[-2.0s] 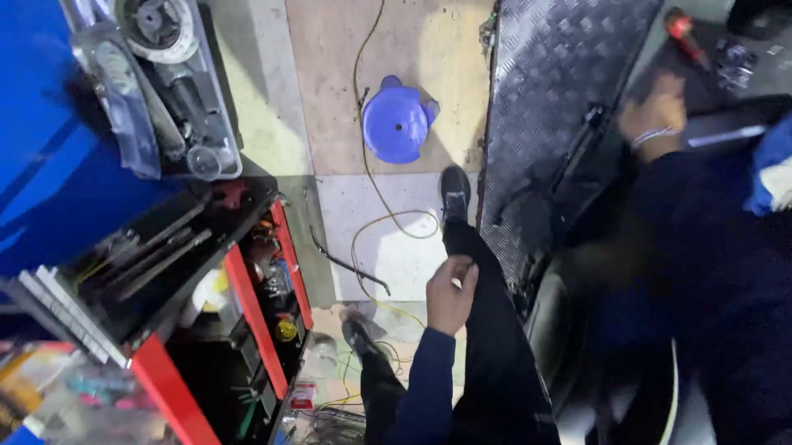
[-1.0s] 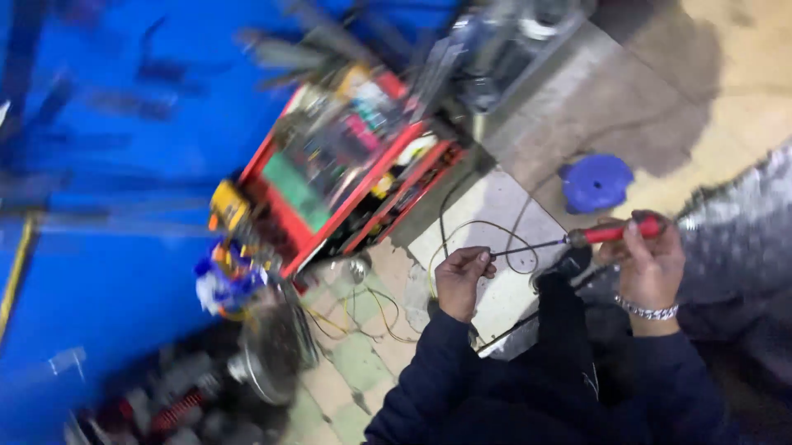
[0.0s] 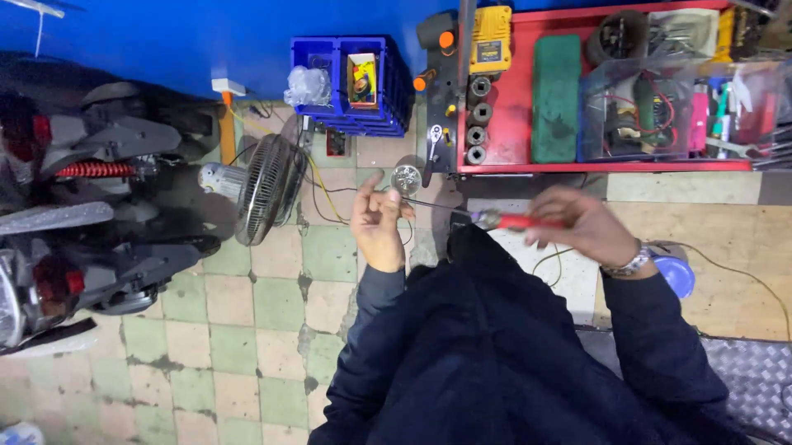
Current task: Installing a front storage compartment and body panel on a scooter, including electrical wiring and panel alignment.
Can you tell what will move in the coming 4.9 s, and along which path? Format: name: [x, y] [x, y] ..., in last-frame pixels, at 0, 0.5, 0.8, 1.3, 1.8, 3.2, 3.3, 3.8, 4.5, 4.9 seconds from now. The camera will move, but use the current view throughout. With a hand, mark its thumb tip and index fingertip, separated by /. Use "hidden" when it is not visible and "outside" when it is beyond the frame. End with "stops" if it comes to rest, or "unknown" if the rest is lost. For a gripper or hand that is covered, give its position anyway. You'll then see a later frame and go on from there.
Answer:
red-handled screwdriver: [493, 220] [413, 208] [373, 216] [348, 244] [317, 241] [457, 155] [474, 119] [459, 81] [448, 76] [450, 75]
left hand: [393, 193]/[380, 178] [375, 174]/[387, 191] [347, 183]/[356, 195] [327, 201]/[341, 212] [261, 175]/[279, 189] [315, 149]/[321, 142] [325, 153]/[334, 148] [315, 171]/[322, 167] [308, 183]/[314, 180] [321, 199]/[329, 198]
right hand: [531, 239]/[529, 212] [433, 214]/[411, 203] [393, 219]/[378, 214] [370, 242]/[355, 235] [346, 245]/[333, 244] [461, 162]/[474, 153] [480, 122]/[492, 114] [459, 84]/[471, 76] [453, 81]/[464, 64] [454, 81]/[470, 65]

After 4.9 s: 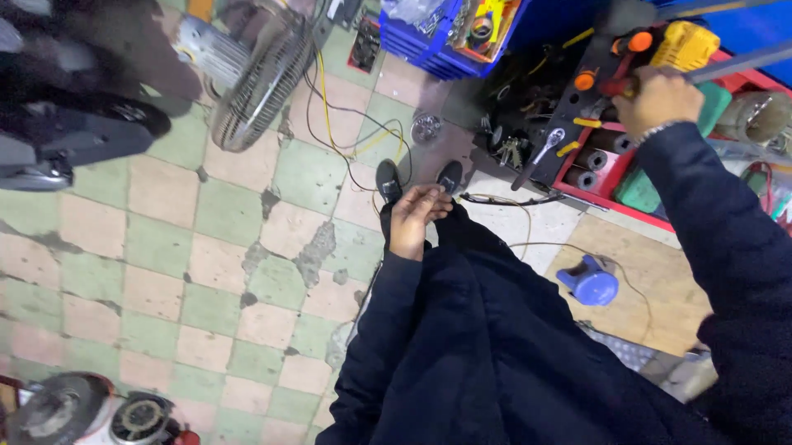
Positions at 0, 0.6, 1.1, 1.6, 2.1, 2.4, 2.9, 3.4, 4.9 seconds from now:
red-handled screwdriver: [611, 87] [621, 100] [634, 102] [614, 106] [604, 102] [613, 101] [608, 102] [626, 105] [538, 422]
left hand: [434, 191]/[440, 191] [431, 192]/[438, 192] [454, 171]/[453, 168] [563, 99]/[573, 82] [556, 109]/[567, 99] [555, 102]/[573, 93] [571, 100]/[580, 95] [564, 94]/[576, 86] [592, 357]/[581, 350]
right hand: [613, 96]/[640, 86] [631, 111]/[646, 100] [641, 116]/[652, 110] [614, 119]/[631, 94] [605, 113]/[621, 88] [611, 114]/[626, 88] [602, 113]/[615, 87] [639, 117]/[662, 101] [542, 441]/[538, 431]

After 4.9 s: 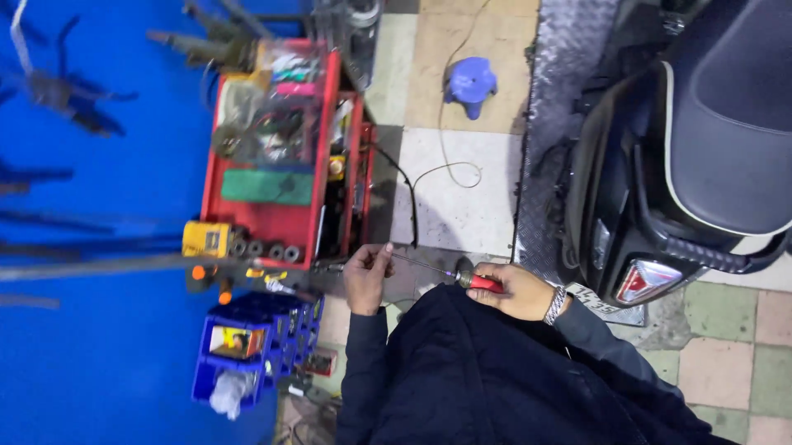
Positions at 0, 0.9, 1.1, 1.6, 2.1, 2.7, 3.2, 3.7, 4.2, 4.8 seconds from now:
red-handled screwdriver: [470, 281] [592, 99] [624, 9] outside outside outside outside outside outside outside
left hand: [390, 246]/[390, 254] [497, 36]/[493, 60] outside outside outside outside outside outside outside outside
right hand: [469, 294]/[472, 287] [591, 102]/[587, 106] [622, 10]/[617, 16] outside outside outside outside outside outside outside

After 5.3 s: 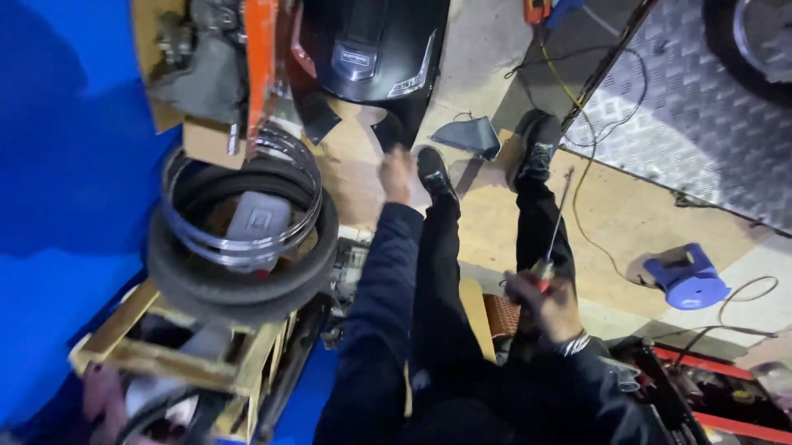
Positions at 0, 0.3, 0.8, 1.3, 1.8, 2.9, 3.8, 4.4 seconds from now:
red-handled screwdriver: [544, 269] [500, 279] [557, 266] outside outside outside hidden hidden
black scooter front body panel: [369, 49] [360, 43] [407, 37] [734, 161] outside outside hidden hidden
left hand: [404, 152]/[405, 151] [337, 81]/[346, 85] [362, 137]/[371, 126] [463, 202]/[491, 186] [459, 201]/[461, 196] [520, 161]/[526, 157] unknown
right hand: [506, 270]/[507, 282] [474, 278]/[476, 294] [528, 255]/[529, 249] outside outside outside unknown

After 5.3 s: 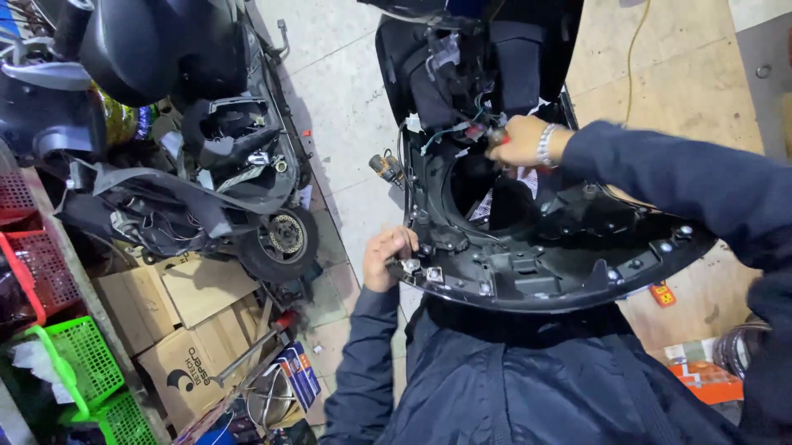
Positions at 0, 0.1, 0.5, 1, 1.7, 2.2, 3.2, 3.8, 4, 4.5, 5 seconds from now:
red-handled screwdriver: [497, 136] [499, 134] [529, 151] [555, 110] [550, 137] [568, 148] [552, 132] [549, 136] [548, 137] [546, 141] [551, 148]
black scooter front body panel: [520, 247] [504, 249] [504, 249] [504, 249] [504, 249] [504, 249] [504, 249] [504, 249] [504, 249] [504, 249] [497, 273]
black cable with white plug: hidden hidden hidden hidden hidden hidden [511, 142] [514, 149] [513, 151] [516, 153] [425, 142]
left hand: [401, 239]/[404, 257] [413, 236]/[409, 203] [468, 148]/[464, 145] [507, 173]/[501, 166] [517, 156]/[518, 153] [523, 155]/[527, 150] [506, 144]/[508, 135] [507, 144]/[513, 133] [509, 155]/[515, 136] [513, 158]/[515, 141] [433, 141]/[415, 155]
right hand: [487, 167]/[505, 160] [490, 160]/[504, 162] [505, 156]/[504, 169] [531, 112]/[528, 106] [552, 147]/[551, 137] [568, 160]/[578, 155] [525, 132]/[532, 138] [525, 143]/[534, 147] [525, 146]/[534, 148] [520, 152]/[533, 154] [537, 155]/[552, 157]

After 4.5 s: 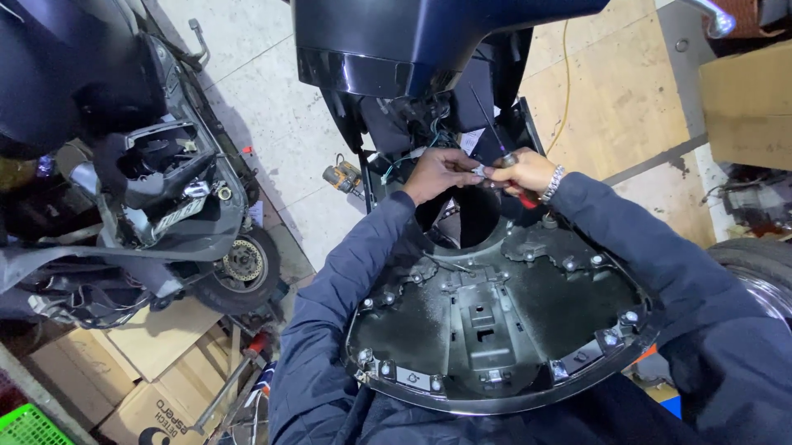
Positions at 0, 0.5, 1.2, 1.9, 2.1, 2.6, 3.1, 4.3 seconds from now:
red-handled screwdriver: [510, 162] [513, 160] [467, 174] [468, 173] [473, 172] [474, 165] [472, 163] [488, 172]
black cable with white plug: [480, 172] [384, 164] [448, 188] [433, 160] [399, 146] [445, 167] [444, 165] [481, 181]
left hand: [479, 181]/[479, 162] [393, 163]/[375, 178] [450, 194]/[446, 185] [434, 163]/[430, 161] [396, 143]/[397, 141] [436, 175]/[439, 175] [435, 170]/[439, 173] [418, 170]/[413, 165]
right hand: [485, 174]/[499, 175] [500, 170]/[513, 168] [441, 158]/[446, 167] [436, 178]/[442, 167] [443, 172]/[446, 165] [447, 154]/[453, 154] [443, 152]/[449, 151] [453, 156]/[469, 167]

